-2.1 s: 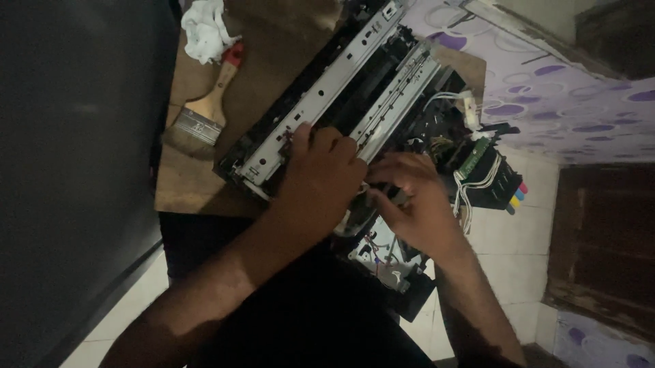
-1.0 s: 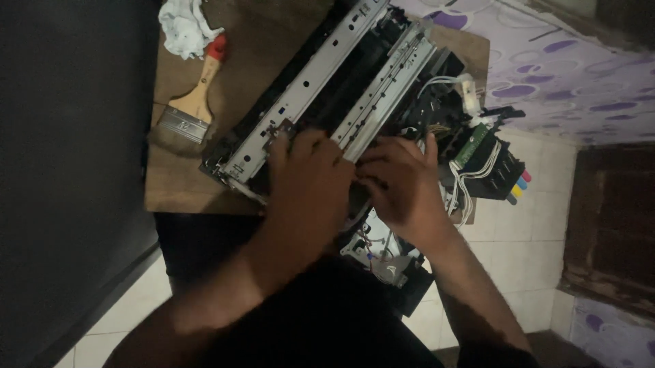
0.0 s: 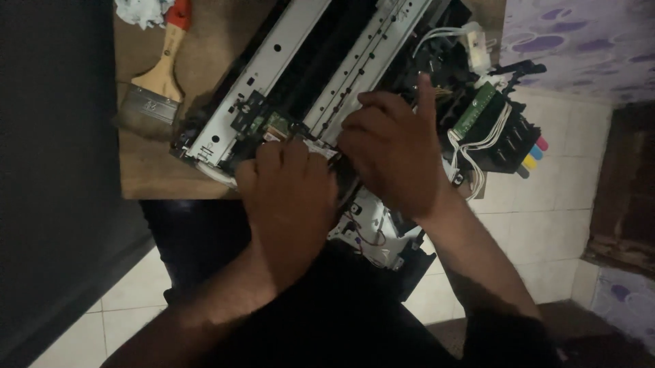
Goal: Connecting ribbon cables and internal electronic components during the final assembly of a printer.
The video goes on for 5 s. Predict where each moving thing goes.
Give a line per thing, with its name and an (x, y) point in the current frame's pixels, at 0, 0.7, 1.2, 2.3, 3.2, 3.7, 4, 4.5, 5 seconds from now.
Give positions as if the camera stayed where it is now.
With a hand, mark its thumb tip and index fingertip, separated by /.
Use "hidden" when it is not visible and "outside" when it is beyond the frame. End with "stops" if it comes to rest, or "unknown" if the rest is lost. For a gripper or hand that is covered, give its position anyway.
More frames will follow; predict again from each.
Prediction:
open printer chassis: (350, 102) (350, 102) (350, 102) (350, 102) (352, 119) (324, 124) stops
white ribbon cable: (322, 150) (325, 148) hidden (305, 181) (305, 181) (305, 181) (305, 181) hidden hidden
left hand: (328, 169)/(317, 170) (326, 166)/(321, 165) (331, 151)/(323, 159) (191, 159)/(160, 116) (196, 225)/(171, 178) (236, 223)/(231, 177) (243, 213)/(240, 174) (239, 202)/(239, 170) (244, 200)/(247, 174)
right hand: (343, 148)/(342, 143) (347, 155)/(340, 149) (348, 154)/(339, 149) (526, 224)/(553, 206) (525, 217)/(469, 162) (379, 308)/(399, 246) (248, 245)/(268, 193) (251, 236)/(260, 186) (250, 237)/(264, 184)

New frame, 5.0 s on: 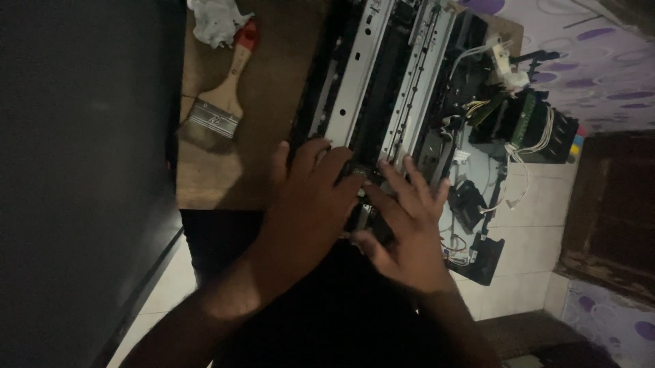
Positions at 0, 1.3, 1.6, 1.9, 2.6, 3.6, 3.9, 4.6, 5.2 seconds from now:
left hand: (352, 199)/(357, 177) (350, 204)/(355, 188) (348, 205)/(356, 188) (347, 203)/(350, 191) (356, 201)/(355, 190) (356, 223)/(352, 194) (354, 219)/(351, 194) (356, 213)/(353, 190) (353, 211)/(361, 189)

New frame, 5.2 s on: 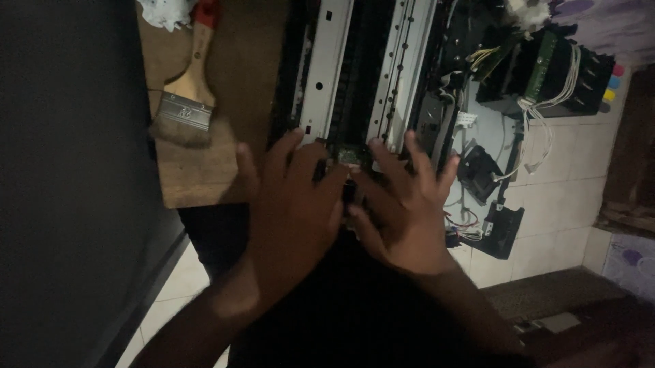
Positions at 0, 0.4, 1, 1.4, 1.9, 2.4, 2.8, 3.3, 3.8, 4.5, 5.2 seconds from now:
black plastic cover: (478, 174) (478, 174) (478, 174) (478, 174) (478, 174) (478, 174) (478, 174) (478, 174) (478, 174) (478, 174) (537, 177)
left hand: (336, 194)/(341, 168) (338, 197)/(343, 164) (335, 205)/(341, 165) (346, 181)/(339, 174) (336, 181)/(334, 175) (335, 177)/(335, 171) (328, 169)/(330, 163) (328, 154)/(334, 154) (328, 148)/(340, 147) (231, 161)/(225, 117) (249, 167)/(243, 131)
right hand: (347, 208)/(349, 170) (350, 206)/(350, 167) (354, 205)/(356, 167) (360, 206)/(360, 180) (364, 185)/(361, 178) (361, 191)/(360, 176) (357, 178)/(357, 171) (359, 175)/(354, 165) (353, 171)/(351, 165) (547, 206)/(570, 185) (538, 188)/(605, 130)

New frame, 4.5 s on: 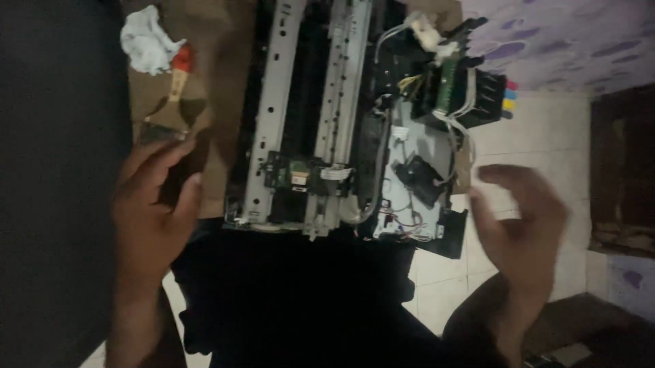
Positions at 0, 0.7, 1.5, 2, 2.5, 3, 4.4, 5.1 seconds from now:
black plastic cover: (421, 181) (463, 178) (475, 184) (490, 198) (519, 171) (508, 157) (398, 176) (314, 182)
printer carriage with green circuit board: (300, 175) (300, 175) (306, 180) (314, 189) (316, 210) (323, 162) (328, 190) (284, 181)
left hand: (197, 182)/(188, 146) (214, 189)/(207, 159) (292, 206)/(297, 155) (301, 204)/(304, 176) (302, 225)/(306, 211) (306, 163)/(306, 141) (302, 203)/(304, 173) (269, 187)/(266, 159)
right hand: (470, 199)/(481, 177) (458, 185)/(496, 131) (503, 203)/(497, 137) (516, 208)/(492, 178) (527, 194)/(504, 149) (515, 182)/(507, 143) (395, 210)/(408, 149) (324, 208)/(306, 173)

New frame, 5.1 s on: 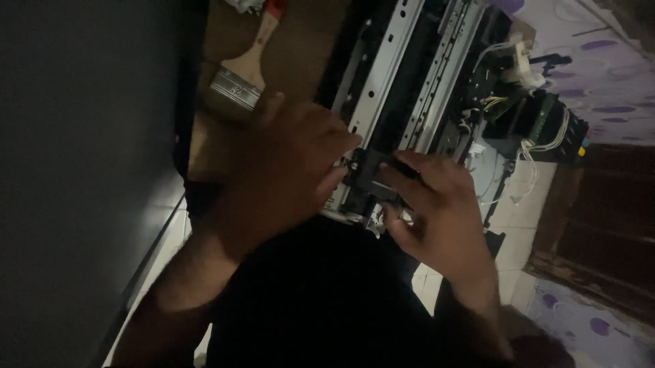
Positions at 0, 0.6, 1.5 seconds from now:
left hand: (344, 172)/(356, 142) (344, 177)/(359, 151) (341, 195)/(364, 151)

